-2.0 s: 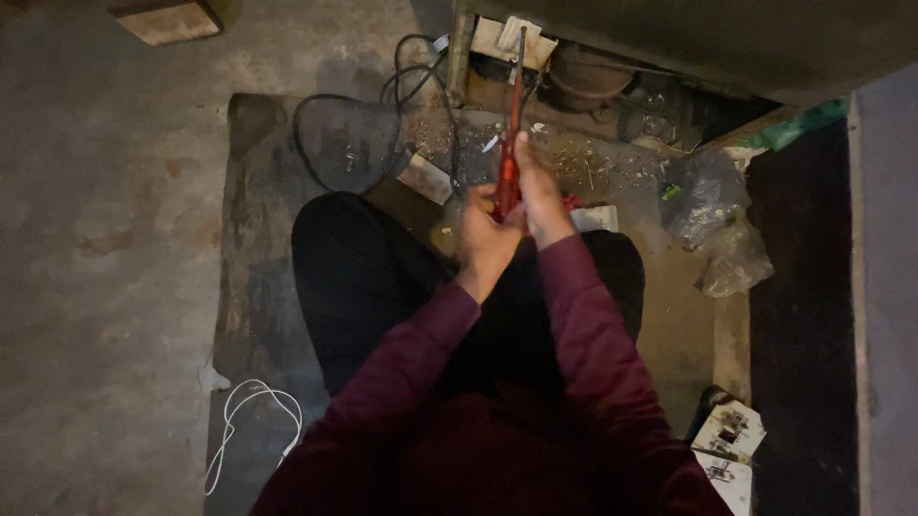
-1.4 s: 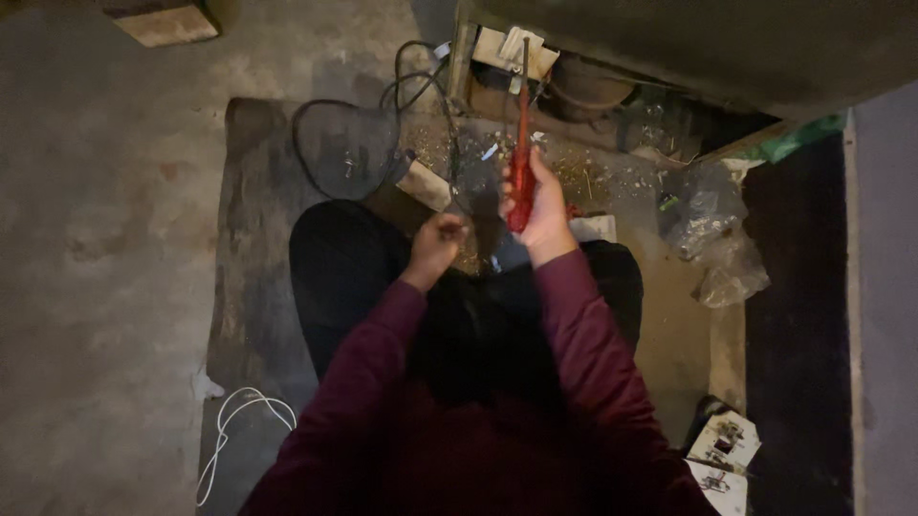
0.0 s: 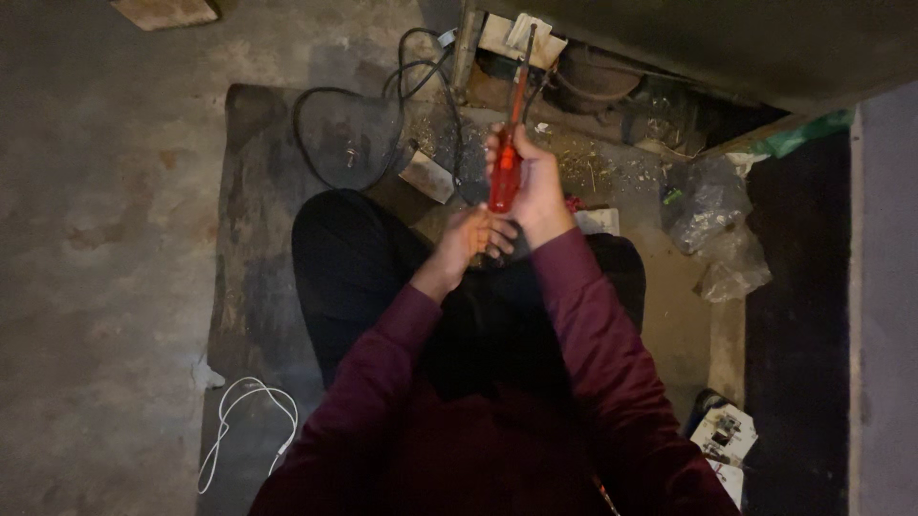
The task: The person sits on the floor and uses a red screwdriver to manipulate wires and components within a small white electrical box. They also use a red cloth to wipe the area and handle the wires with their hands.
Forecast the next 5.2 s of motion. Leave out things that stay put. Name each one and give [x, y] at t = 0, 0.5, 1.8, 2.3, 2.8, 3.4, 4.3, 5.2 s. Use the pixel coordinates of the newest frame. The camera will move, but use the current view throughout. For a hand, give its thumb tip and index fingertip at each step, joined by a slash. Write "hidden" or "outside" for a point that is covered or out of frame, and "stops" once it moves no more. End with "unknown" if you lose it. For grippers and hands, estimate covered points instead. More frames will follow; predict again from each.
red screwdriver: [512, 129] [525, 133] [524, 126] [529, 128] [538, 126] [531, 124] stops
left hand: [481, 203]/[507, 222] [515, 219]/[512, 211] [514, 197]/[491, 191] [498, 192]/[487, 184] [533, 210]/[498, 172] [531, 194]/[493, 161] [539, 207]/[511, 161] [519, 211]/[498, 167]
right hand: [520, 132]/[501, 131] [508, 146]/[506, 164] [531, 144]/[514, 152] [539, 148]/[521, 150] [531, 163]/[537, 149] [550, 142]/[528, 144] [545, 135]/[516, 137] [540, 134]/[514, 139]

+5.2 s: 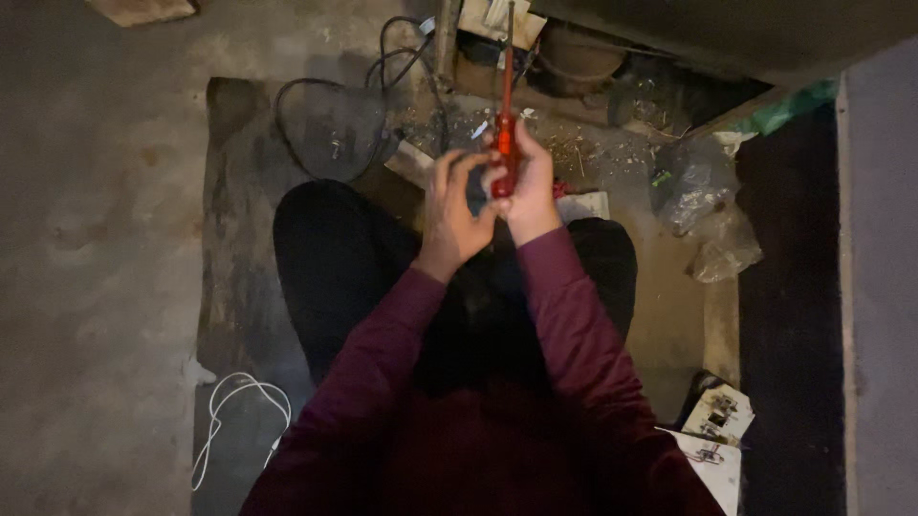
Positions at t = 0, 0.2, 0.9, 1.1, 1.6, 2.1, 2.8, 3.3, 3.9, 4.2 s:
red screwdriver: [506, 112] [512, 109] [503, 103] [506, 102] [503, 102] [513, 102] [512, 103] [507, 97] [502, 97] [507, 90]
left hand: [502, 201]/[478, 156] [505, 194]/[479, 147] [503, 192]/[462, 136] [503, 201]/[468, 139] [503, 184]/[460, 141] [501, 188]/[454, 147] [507, 189]/[457, 146] [501, 190]/[462, 148] [499, 192]/[465, 151] [501, 197]/[478, 159]
right hand: [521, 120]/[495, 127] [506, 131]/[496, 147] [516, 107]/[490, 130] [509, 117]/[490, 140] [508, 114]/[487, 132] [527, 112]/[501, 120] [524, 111]/[499, 131] [512, 116]/[498, 139] stops

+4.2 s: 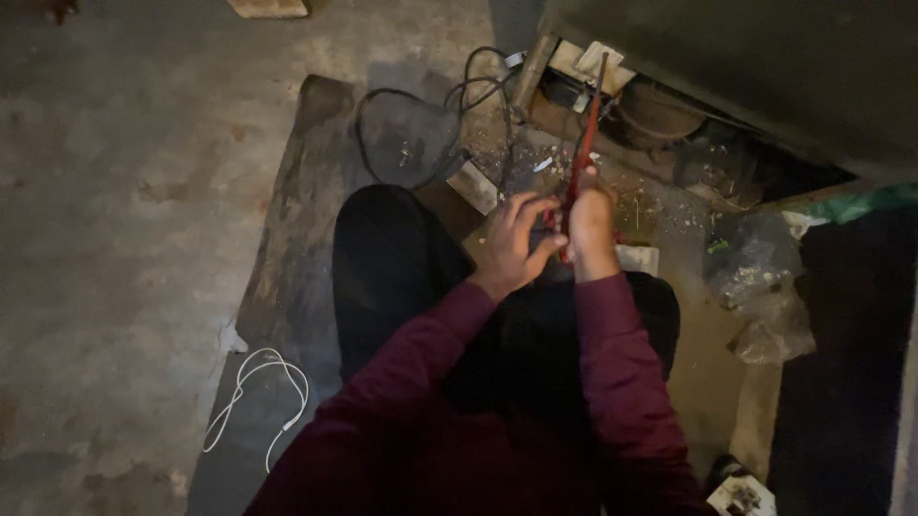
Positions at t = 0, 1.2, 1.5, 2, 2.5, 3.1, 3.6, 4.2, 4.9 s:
left hand: [565, 242]/[551, 204] [555, 241]/[539, 200] [565, 240]/[544, 200] [552, 240]/[528, 200] [547, 240]/[531, 202] [547, 240]/[529, 204] [549, 233]/[526, 197] [559, 239]/[536, 196] [563, 236]/[532, 191]
right hand: [593, 170]/[566, 191] [591, 174]/[563, 176] [591, 168]/[567, 199] [581, 176]/[552, 185] [582, 172]/[551, 165] [575, 176]/[549, 185] [570, 161]/[548, 186] [590, 165]/[560, 176] [581, 161]/[562, 167]

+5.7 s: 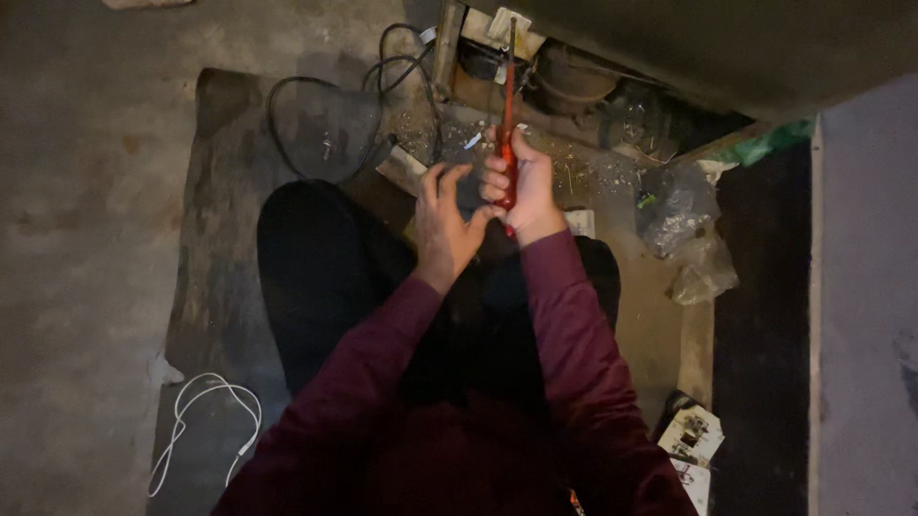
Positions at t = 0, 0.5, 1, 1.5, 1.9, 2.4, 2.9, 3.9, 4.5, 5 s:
left hand: [491, 210]/[462, 166] [495, 217]/[466, 168] [492, 210]/[460, 168] [494, 211]/[458, 169] [487, 221]/[461, 178] [503, 212]/[476, 171] [513, 216]/[481, 172] [492, 208]/[472, 165] [494, 215]/[472, 177] [488, 210]/[470, 177]
right hand: [519, 128]/[493, 133] [515, 132]/[492, 162] [512, 138]/[483, 150] [520, 134]/[493, 153] [507, 143]/[488, 163] [525, 135]/[495, 149] [530, 137]/[504, 148] [521, 131]/[490, 140] [514, 137]/[492, 157] [504, 127]/[487, 157]

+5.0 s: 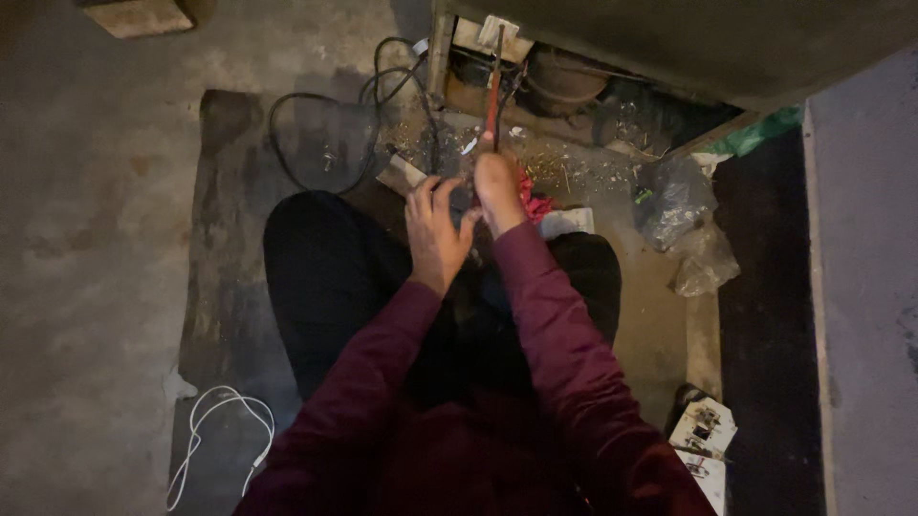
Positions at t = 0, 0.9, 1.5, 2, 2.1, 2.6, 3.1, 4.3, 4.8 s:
left hand: [474, 212]/[454, 181] [478, 220]/[465, 190] [471, 218]/[441, 177] [481, 215]/[446, 178] [482, 213]/[445, 172] [484, 218]/[445, 157] [484, 219]/[468, 152] [485, 211]/[461, 155] [488, 218]/[484, 170]
right hand: [487, 132]/[473, 162] [489, 139]/[479, 160] [502, 138]/[474, 145] [502, 135]/[479, 155] [501, 138]/[477, 157] [498, 142]/[479, 161] [497, 145]/[479, 158] [503, 132]/[480, 158] [506, 134]/[485, 154]

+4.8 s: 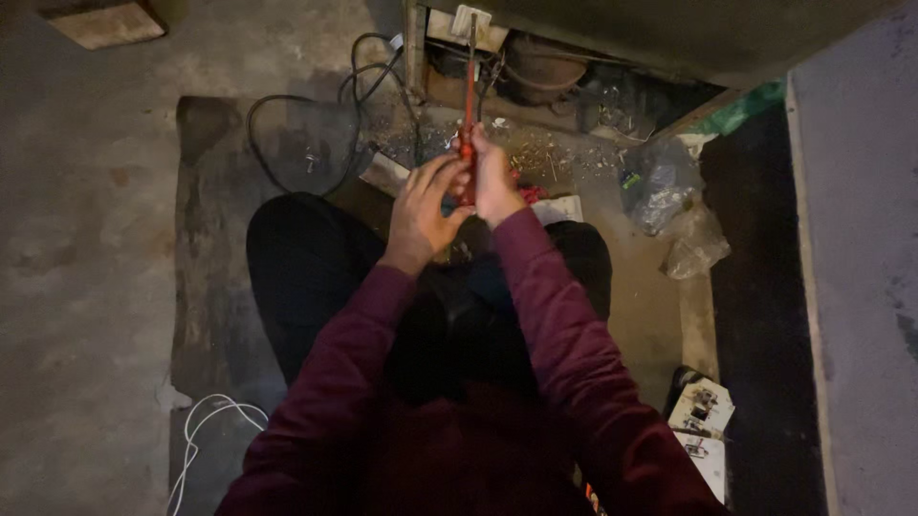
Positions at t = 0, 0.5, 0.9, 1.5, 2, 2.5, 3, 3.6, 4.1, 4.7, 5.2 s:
red screwdriver: [469, 118] [499, 167] [499, 202] [509, 195] [495, 193] [489, 200] [462, 204] [456, 234] [482, 258] [502, 226] [545, 203]
red patterned cloth: [522, 191] [522, 191] [522, 191] [522, 191] [522, 191] [522, 191] [522, 191] [522, 191] [522, 191] [490, 189] [518, 163]
black power cable: [417, 135] [417, 135] [417, 135] [417, 135] [417, 135] [431, 135] [418, 123] [402, 145] [406, 150] [407, 145] [438, 112]
left hand: [469, 212]/[461, 163] [473, 239]/[461, 196] [473, 243]/[468, 220] [462, 241]/[455, 223] [479, 173]/[469, 159] [473, 144]/[449, 104] [415, 131]/[416, 134] [399, 174]/[396, 170] [390, 177]/[401, 185] [403, 179]/[410, 182] [422, 216]/[423, 197]
right hand: [484, 124]/[463, 146] [505, 173]/[480, 190] [499, 205]/[486, 216] [499, 204]/[497, 206] [490, 205]/[486, 208] [489, 221]/[488, 216] [478, 225]/[474, 220] [479, 256]/[475, 244] [511, 287]/[507, 265] [513, 254]/[526, 239] [538, 232]/[547, 217]

